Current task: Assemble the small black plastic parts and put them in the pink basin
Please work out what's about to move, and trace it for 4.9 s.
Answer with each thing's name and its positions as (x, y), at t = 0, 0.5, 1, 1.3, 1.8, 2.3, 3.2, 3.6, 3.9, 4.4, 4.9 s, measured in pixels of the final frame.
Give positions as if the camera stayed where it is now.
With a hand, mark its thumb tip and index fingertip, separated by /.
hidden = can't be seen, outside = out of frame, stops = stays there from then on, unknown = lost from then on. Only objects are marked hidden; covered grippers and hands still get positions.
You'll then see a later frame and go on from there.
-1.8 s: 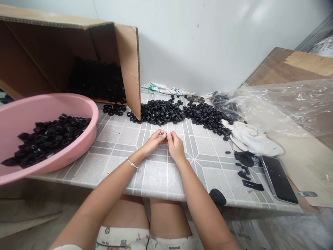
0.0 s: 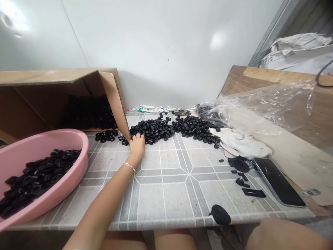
black plastic ring: hidden (167, 160) (159, 153) (157, 153) (159, 156) (161, 154) (159, 154) (159, 155) stops
small black plastic insert: hidden (183, 135) (178, 132) (160, 153) (161, 155) (162, 154) (161, 153) (161, 155) stops
left hand: (142, 141)/(144, 138) (166, 164)/(163, 161) (160, 153)/(160, 152) (157, 151)/(158, 153) (161, 157)/(162, 158) (160, 154)/(160, 155) (158, 154)/(159, 155) (158, 153)/(157, 155) (159, 154)/(158, 155) (160, 156)/(157, 157) (159, 157)/(157, 159)

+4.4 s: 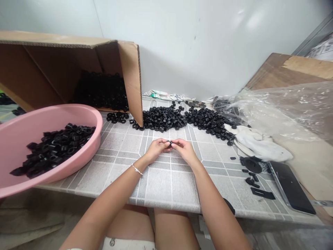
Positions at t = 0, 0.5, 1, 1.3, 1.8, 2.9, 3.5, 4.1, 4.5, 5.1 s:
right hand: (172, 144)/(171, 143) (169, 145)/(171, 145) (169, 145)/(170, 137) (171, 141)/(166, 138) (172, 140)/(166, 138) (172, 141)/(172, 137) (171, 143)/(170, 139) (174, 139)/(172, 139) (174, 140)/(172, 138) (181, 135)/(177, 142)

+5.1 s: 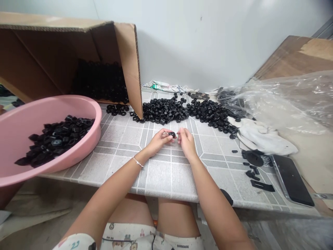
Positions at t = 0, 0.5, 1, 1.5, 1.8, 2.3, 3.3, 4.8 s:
black plastic ring: (173, 135) (169, 131) (169, 132) (170, 135) (170, 137) (171, 136) (90, 105) hidden
small black plastic insert: (173, 135) (170, 131) (169, 132) (170, 135) (170, 137) (149, 128) (91, 105) hidden
left hand: (174, 137)/(172, 134) (171, 133)/(168, 130) (171, 133)/(168, 130) (170, 131)/(170, 136) (171, 131)/(170, 138) (173, 136)/(171, 137) (91, 108)/(95, 101) (165, 138)/(170, 134)
right hand: (181, 128)/(176, 134) (180, 128)/(175, 133) (179, 128)/(175, 132) (172, 134)/(171, 134) (172, 135)/(172, 139) (173, 132)/(173, 141) (167, 138)/(167, 138) (205, 121)/(204, 119)

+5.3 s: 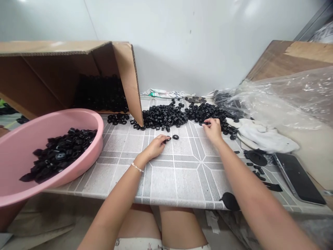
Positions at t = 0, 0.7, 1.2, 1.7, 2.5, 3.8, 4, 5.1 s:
small black plastic insert: (207, 124) (169, 138) (168, 139) (168, 141) (170, 140) (167, 135) (170, 138) hidden
left hand: (163, 145)/(171, 139) (168, 139)/(167, 138) (167, 139)/(166, 140) (169, 141)/(167, 142) (168, 139)/(168, 138) (166, 135)/(165, 134) (169, 136)/(167, 137) (171, 137)/(170, 135)
right hand: (202, 125)/(203, 123) (169, 140)/(170, 138) (169, 140)/(170, 138) (169, 143)/(170, 141) (174, 134)/(173, 145) (173, 136)/(172, 139) (172, 136)/(172, 136) (188, 127)/(179, 137)

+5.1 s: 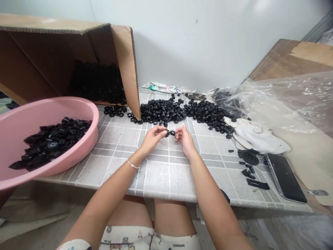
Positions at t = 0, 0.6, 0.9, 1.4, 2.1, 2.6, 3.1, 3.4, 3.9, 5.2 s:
black plastic ring: (165, 131) (80, 112) hidden hidden hidden hidden hidden hidden hidden hidden
black plastic ring: (167, 135) (167, 135) (167, 135) (164, 138) (162, 133) (161, 130) (163, 131) (161, 132) (163, 128) (165, 132)
small black plastic insert: hidden hidden hidden hidden (170, 127) (163, 129) (165, 131) (163, 132) (164, 128) (165, 132)
left hand: (168, 132)/(168, 130) (90, 108)/(94, 100) (154, 123)/(156, 119) (165, 141)/(165, 140) (163, 137)/(164, 130) (164, 133)/(162, 128) (166, 134)/(163, 131) (165, 135)/(160, 132) (163, 130)/(162, 129) (166, 134)/(163, 134)
right hand: (186, 123)/(177, 133) (177, 126)/(172, 135) (195, 125)/(194, 127) (204, 131)/(210, 123) (173, 127)/(175, 124) (165, 133)/(163, 129) (165, 129)/(167, 133) (164, 128)/(166, 134) (171, 122)/(165, 127) (166, 128)/(165, 136)

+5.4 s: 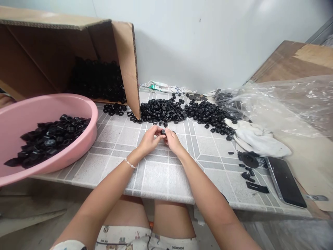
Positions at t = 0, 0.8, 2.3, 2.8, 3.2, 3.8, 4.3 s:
black plastic ring: (173, 133) (172, 132) (164, 135) (164, 130) (162, 133) (157, 125) (158, 126)
small black plastic insert: hidden hidden (186, 125) (166, 129) (164, 132) (158, 125) (160, 126)
left hand: (166, 136)/(163, 134) (128, 111)/(132, 109) (166, 140)/(165, 134) (165, 133)/(162, 130) (166, 137)/(162, 133) (158, 129)/(152, 126) (160, 129)/(154, 127)
right hand: (165, 127)/(160, 135) (171, 130)/(172, 128) (187, 123)/(190, 123) (167, 131)/(166, 127) (164, 133)/(165, 133) (166, 125)/(162, 126) (166, 125)/(162, 127)

